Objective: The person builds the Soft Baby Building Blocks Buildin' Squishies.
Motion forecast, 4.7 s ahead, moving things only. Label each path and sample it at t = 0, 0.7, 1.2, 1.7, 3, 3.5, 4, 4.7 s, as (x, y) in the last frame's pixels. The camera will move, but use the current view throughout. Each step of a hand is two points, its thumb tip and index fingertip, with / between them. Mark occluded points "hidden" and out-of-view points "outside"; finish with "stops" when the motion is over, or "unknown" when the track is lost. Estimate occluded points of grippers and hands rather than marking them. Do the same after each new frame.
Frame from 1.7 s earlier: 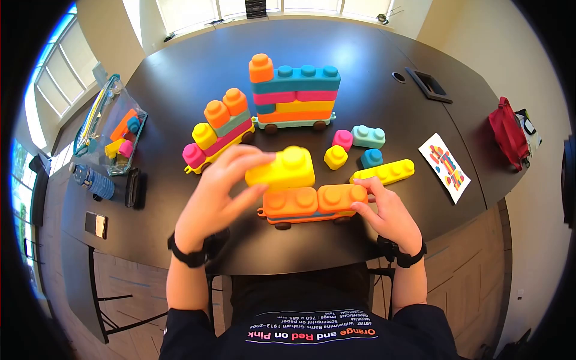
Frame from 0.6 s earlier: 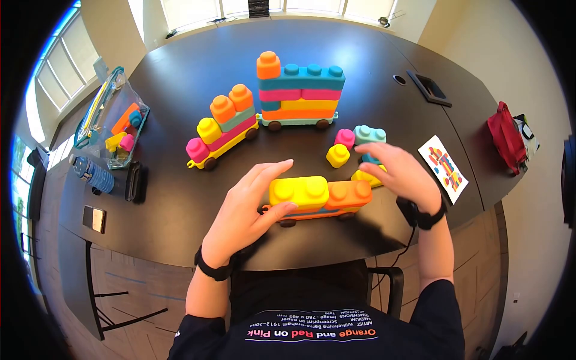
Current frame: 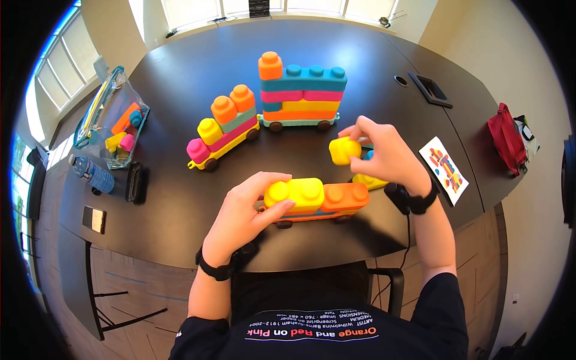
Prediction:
yellow single-stud block: (344, 150) (334, 192) (334, 191) (335, 192) (334, 195) (333, 191) (336, 189) (335, 200)
teal single-stud block: (368, 155) (368, 155) (368, 155) (373, 158) (362, 192) (362, 190) (365, 188) (360, 200)
long yellow four-stud block: (371, 180) (371, 180) (371, 180) (371, 180) (371, 180) (386, 175) (392, 142) (323, 181)
left hand: (290, 201)/(287, 176) (286, 201)/(286, 176) (286, 201)/(286, 175) (286, 201)/(285, 175) (286, 201)/(283, 175) (283, 199)/(281, 173) (282, 191)/(275, 150) (282, 187)/(276, 159)
right hand: (349, 155)/(351, 137) (331, 197)/(336, 176) (336, 197)/(334, 176) (377, 159)/(383, 148) (354, 200)/(361, 180) (389, 175)/(387, 154) (407, 162)/(415, 133) (365, 183)/(362, 155)

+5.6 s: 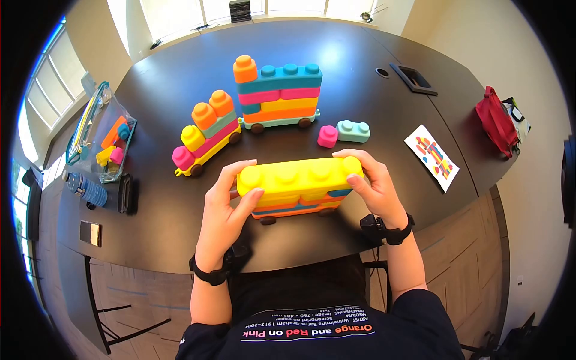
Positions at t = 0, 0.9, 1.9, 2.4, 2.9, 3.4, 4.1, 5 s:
yellow two-stud block: (275, 201) (278, 196) (271, 197) (270, 198) (270, 197) (271, 197) (273, 196) (343, 117)
yellow single-stud block: (314, 195) (316, 188) (308, 194) (307, 193) (306, 192) (306, 192) (308, 191) (379, 135)
teal single-stud block: (339, 193) (340, 183) hidden hidden (332, 189) (332, 189) (334, 190) (399, 146)
long yellow four-stud block: (301, 176) (300, 170) (294, 185) (293, 187) (294, 187) (293, 187) (296, 188) (369, 117)
mint two-stud block: (353, 131) (353, 112) (295, 161) (296, 164) (298, 165) (299, 164) (300, 165) (388, 103)
pink single-stud block: (328, 136) (328, 136) (328, 136) (328, 136) (327, 136) (352, 140) (350, 159) (423, 123)
orange-based block train car: (295, 210) (297, 203) (292, 207) (291, 206) (292, 205) (291, 206) (293, 205) (352, 145)
left hand: (261, 187)/(253, 160) (264, 191)/(256, 154) (254, 192)/(250, 156) (254, 193)/(248, 157) (254, 193)/(247, 156) (254, 193)/(247, 155) (254, 194)/(250, 156) (250, 208)/(250, 175)
right hand: (342, 174)/(337, 152) (356, 119)/(355, 101) (303, 171)/(291, 142) (306, 172)/(293, 143) (328, 136)/(326, 115) (352, 154)/(339, 117) (342, 181)/(334, 133) (384, 149)/(390, 127)

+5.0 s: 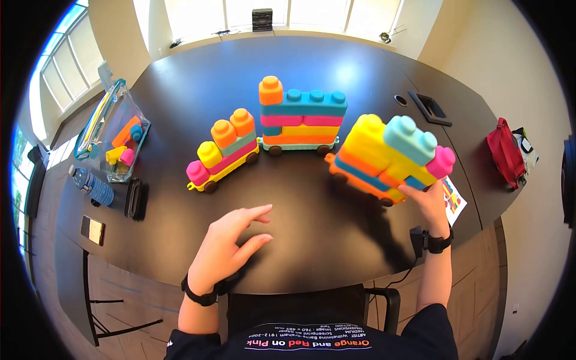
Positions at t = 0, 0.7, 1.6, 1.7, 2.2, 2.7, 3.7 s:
yellow two-stud block: (364, 151) (365, 133) (371, 142) stops
yellow single-stud block: (397, 172) (390, 150) (397, 159) stops
teal single-stud block: (415, 184) (406, 162) (412, 170) stops
long yellow four-stud block: (390, 153) (385, 136) (392, 145) stops
mint two-stud block: (409, 140) (396, 121) (404, 130) stops
pink single-stud block: (440, 162) (424, 142) (432, 150) stops
orange-based block train car: (369, 178) (370, 160) (374, 168) stops
left hand: (266, 236)/(270, 205) (198, 171)/(184, 145) (195, 169)/(197, 148) (196, 172)/(197, 150) (160, 178)/(139, 148) (64, 273)/(59, 263) (74, 256)/(67, 250)
right hand: (400, 185)/(408, 163) (394, 162)/(403, 148) (400, 173)/(405, 154) (400, 173)/(404, 154) (441, 178)/(451, 156) (518, 275)/(515, 264) (512, 259)/(507, 251)

